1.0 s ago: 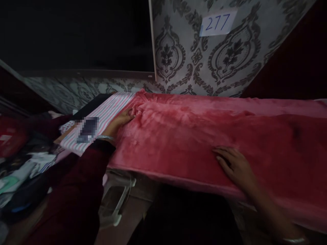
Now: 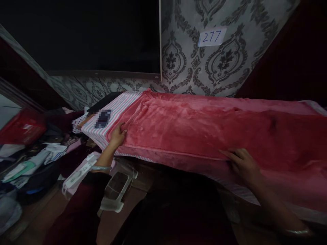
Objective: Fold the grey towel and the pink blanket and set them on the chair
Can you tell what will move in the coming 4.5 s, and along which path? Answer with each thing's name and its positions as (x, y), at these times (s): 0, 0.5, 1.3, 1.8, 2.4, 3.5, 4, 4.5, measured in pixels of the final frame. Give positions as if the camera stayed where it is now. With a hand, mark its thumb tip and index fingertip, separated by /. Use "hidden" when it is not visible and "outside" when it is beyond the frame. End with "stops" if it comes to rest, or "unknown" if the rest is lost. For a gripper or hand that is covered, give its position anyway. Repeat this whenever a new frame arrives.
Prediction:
pink fleece blanket: (245, 134) (245, 133) (243, 130) (240, 128) (236, 127) (234, 133) (244, 134) (248, 132)
left hand: (126, 131)/(125, 123) (125, 135)/(121, 136) (134, 116)/(131, 118) (142, 106)/(141, 105) (139, 106)/(137, 107) (142, 99)/(140, 100) (142, 104)/(139, 105) (134, 119)/(132, 117)
right hand: (229, 157)/(216, 152) (213, 160)/(206, 152) (190, 130)/(184, 124) (188, 119)/(186, 113) (189, 120)/(187, 115) (188, 119)/(187, 114) (190, 119)/(188, 114) (188, 122)/(186, 115)

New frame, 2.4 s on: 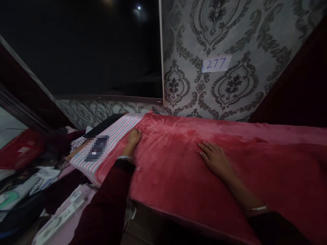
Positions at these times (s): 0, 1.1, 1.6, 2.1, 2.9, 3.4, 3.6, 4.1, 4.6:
pink fleece blanket: (271, 171) (267, 177) (287, 183) (301, 189) (306, 202) (305, 202) (302, 201) (304, 202) (316, 211)
left hand: (141, 132)/(139, 132) (145, 123)/(143, 124) (144, 129)/(141, 130) (134, 149)/(132, 146) (130, 161)/(126, 150) (128, 162)/(126, 151) (126, 164)/(124, 153) (125, 163)/(125, 161) (129, 166)/(126, 157)
right hand: (200, 152)/(197, 144) (199, 151)/(197, 143) (201, 151)/(198, 143) (200, 155)/(196, 145) (224, 221)/(210, 204) (233, 216)/(213, 205) (242, 215)/(219, 202) (234, 213)/(211, 194) (236, 214)/(211, 198)

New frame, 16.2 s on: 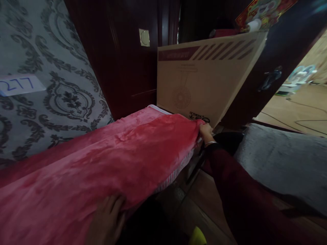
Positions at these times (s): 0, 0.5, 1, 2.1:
pink fleece blanket: (92, 170) (79, 187) (25, 230) outside
left hand: (118, 210)/(124, 200) (95, 206)/(103, 194) (48, 229)/(55, 209) (154, 194)/(159, 186)

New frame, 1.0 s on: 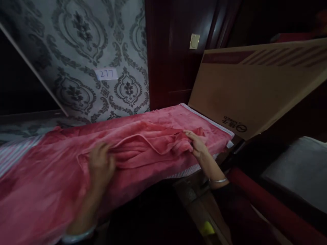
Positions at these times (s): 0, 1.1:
pink fleece blanket: (115, 151) (109, 158)
left hand: (123, 156)/(127, 147) (187, 162)/(191, 159)
right hand: (184, 133)/(185, 131) (195, 160)/(194, 159)

